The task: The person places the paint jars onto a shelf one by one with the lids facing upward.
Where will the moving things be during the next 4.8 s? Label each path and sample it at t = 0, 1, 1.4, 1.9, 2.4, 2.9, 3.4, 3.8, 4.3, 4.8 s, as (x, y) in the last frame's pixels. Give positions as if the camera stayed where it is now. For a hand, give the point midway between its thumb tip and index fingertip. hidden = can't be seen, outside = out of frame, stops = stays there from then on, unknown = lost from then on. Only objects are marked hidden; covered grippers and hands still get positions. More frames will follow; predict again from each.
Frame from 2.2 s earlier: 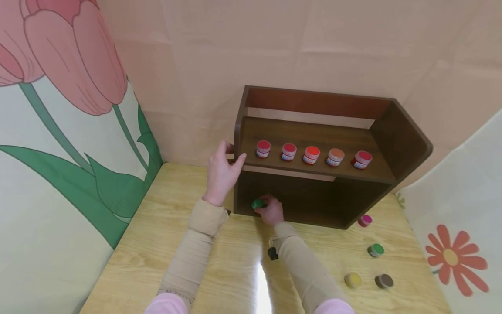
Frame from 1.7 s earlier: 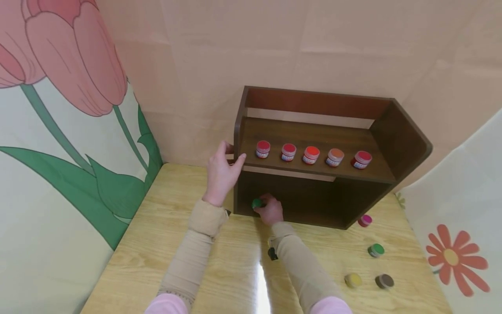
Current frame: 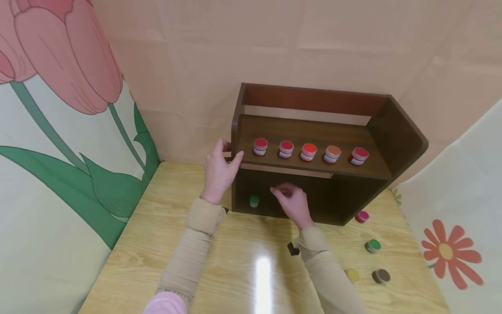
yellow paint jar: (351, 275) (351, 275) (351, 275) (351, 275) (351, 275) (351, 275) (350, 274) (346, 266) (341, 249) (327, 227)
right hand: (286, 190) (342, 216) (356, 234) (361, 252) (359, 262) (358, 269) (357, 272) (354, 265) (349, 246) (337, 225)

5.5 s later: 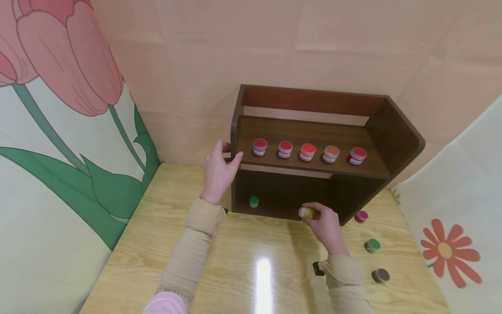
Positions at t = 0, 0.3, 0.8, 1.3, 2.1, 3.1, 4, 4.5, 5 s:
yellow paint jar: (306, 213) (300, 210) (293, 205) (287, 200) (280, 195) (271, 199) (270, 201) stops
right hand: (316, 212) (309, 209) (303, 202) (297, 199) (291, 195) (284, 198) (283, 202) (284, 202) (291, 198)

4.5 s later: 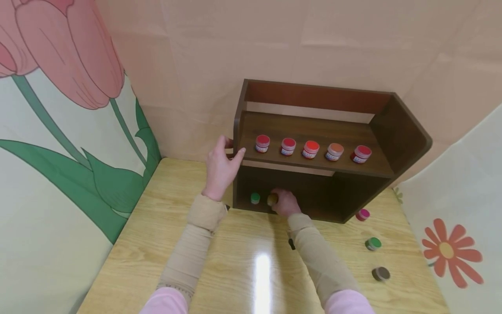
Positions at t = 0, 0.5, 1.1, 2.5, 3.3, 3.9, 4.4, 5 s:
green paint jar: (373, 243) (373, 243) (373, 243) (373, 243) (373, 243) (373, 243) (370, 242) (355, 233)
right hand: (286, 200) (292, 196) (313, 199) (392, 226) (388, 239) (386, 242) (383, 242) (366, 236)

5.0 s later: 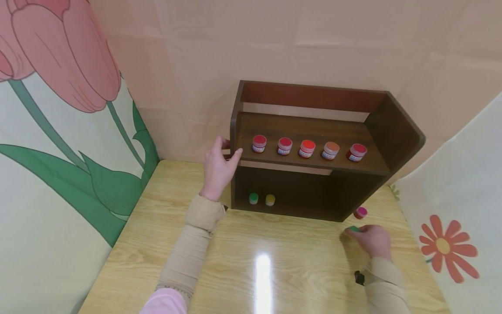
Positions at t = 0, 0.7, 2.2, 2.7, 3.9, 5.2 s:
green paint jar: (352, 231) (320, 222) (290, 197) (286, 201) stops
right hand: (364, 234) (334, 227) (302, 198) (298, 201) (297, 202) (318, 188)

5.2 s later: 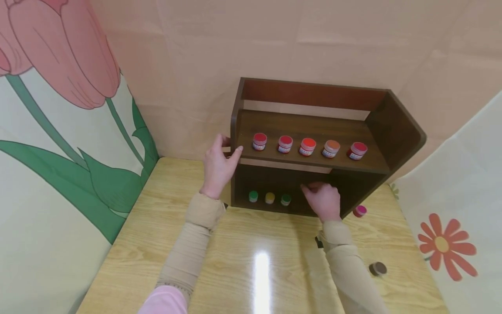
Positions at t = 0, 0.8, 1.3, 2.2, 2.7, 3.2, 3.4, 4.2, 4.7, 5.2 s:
brown paint jar: (377, 269) (377, 269) (377, 269) (377, 269) (377, 269) (378, 269) (377, 269) (362, 247) (347, 231) (334, 221)
right hand: (318, 186) (347, 197) (380, 212) (398, 253) (395, 266) (390, 269) (389, 268) (375, 247) (359, 233) (348, 222)

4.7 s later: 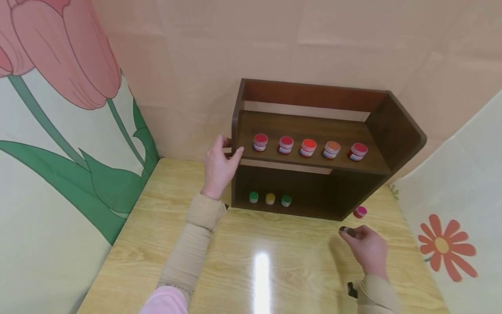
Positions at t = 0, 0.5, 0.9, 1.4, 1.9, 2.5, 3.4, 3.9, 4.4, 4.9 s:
brown paint jar: (347, 232) (334, 222) (326, 215) (315, 208) (306, 203) (300, 200) stops
right hand: (359, 234) (349, 223) (339, 217) (328, 210) (321, 204) (313, 201) (312, 204) (311, 205) (316, 208) (328, 214)

